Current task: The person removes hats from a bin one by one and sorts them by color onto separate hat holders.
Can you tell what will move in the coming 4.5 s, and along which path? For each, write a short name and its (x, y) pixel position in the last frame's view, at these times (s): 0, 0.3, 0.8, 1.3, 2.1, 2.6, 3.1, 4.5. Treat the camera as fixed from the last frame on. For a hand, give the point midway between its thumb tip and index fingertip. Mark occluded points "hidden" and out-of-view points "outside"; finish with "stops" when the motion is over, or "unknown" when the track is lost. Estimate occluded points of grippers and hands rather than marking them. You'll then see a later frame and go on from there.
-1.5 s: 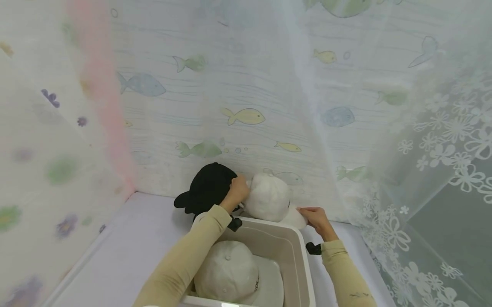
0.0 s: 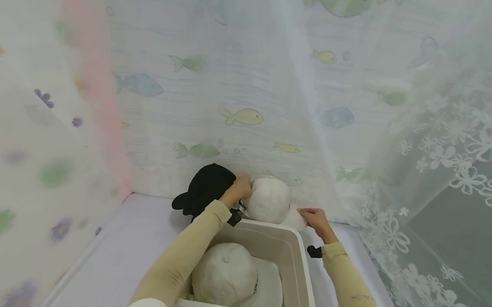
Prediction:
left hand: (247, 190) (246, 193) (243, 203) (241, 196) (252, 194) (243, 204) (230, 223) (228, 268)
right hand: (296, 210) (295, 211) (295, 212) (295, 212) (303, 209) (298, 213) (275, 267) (277, 295)

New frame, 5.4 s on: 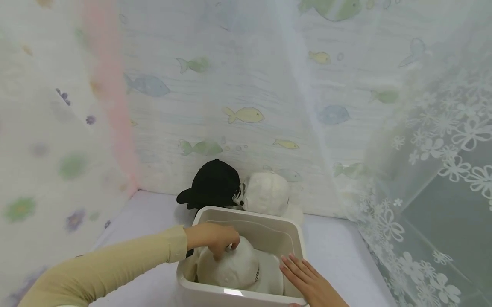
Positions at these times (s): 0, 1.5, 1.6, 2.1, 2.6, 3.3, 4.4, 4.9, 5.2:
left hand: (223, 254) (228, 256) (229, 257) (225, 262) (227, 259) (230, 255) (231, 263) (231, 256) (233, 248)

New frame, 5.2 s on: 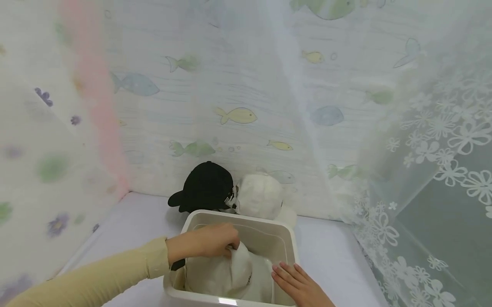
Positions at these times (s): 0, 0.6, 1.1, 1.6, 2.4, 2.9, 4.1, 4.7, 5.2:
white baseball cap: (229, 272) (229, 259) (235, 240) (236, 210) (261, 171) (269, 173) (266, 195) stops
left hand: (224, 254) (241, 232) (246, 210) (243, 177) (267, 138) (277, 143) (268, 175) (268, 177) (265, 173)

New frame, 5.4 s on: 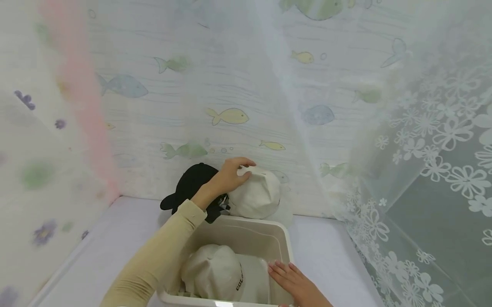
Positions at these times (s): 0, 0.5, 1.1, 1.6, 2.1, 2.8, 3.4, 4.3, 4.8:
left hand: (252, 169) (227, 171) (229, 179) (233, 178) (234, 179) (235, 181) (234, 174) (231, 187) (232, 180)
right hand: (270, 283) (303, 222) (294, 212) (289, 214) (289, 210) (288, 210) stops

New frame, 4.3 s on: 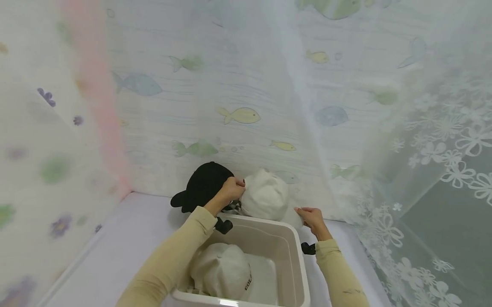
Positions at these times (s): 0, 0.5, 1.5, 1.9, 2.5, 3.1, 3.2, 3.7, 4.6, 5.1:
left hand: (241, 186) (242, 180) (239, 184) (238, 185) (238, 185) (238, 191) (235, 192) (236, 194) (243, 194) (247, 208)

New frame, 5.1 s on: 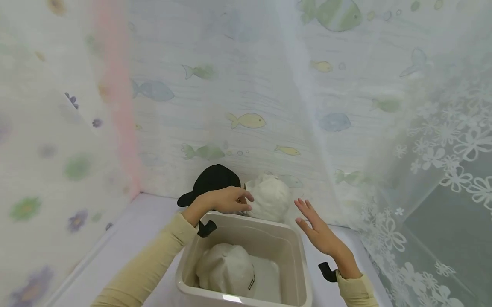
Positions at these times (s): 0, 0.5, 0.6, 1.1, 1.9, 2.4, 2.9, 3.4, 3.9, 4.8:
white baseball cap: (233, 270) (233, 270) (233, 270) (233, 272) (235, 275) (235, 271) (239, 260) (238, 253) (244, 224) (279, 167)
left hand: (250, 205) (240, 230) (238, 236) (227, 261) (227, 259) (237, 248) (242, 231) (244, 219) (253, 190) (286, 138)
right hand: (294, 210) (286, 259) (285, 268) (286, 278) stops

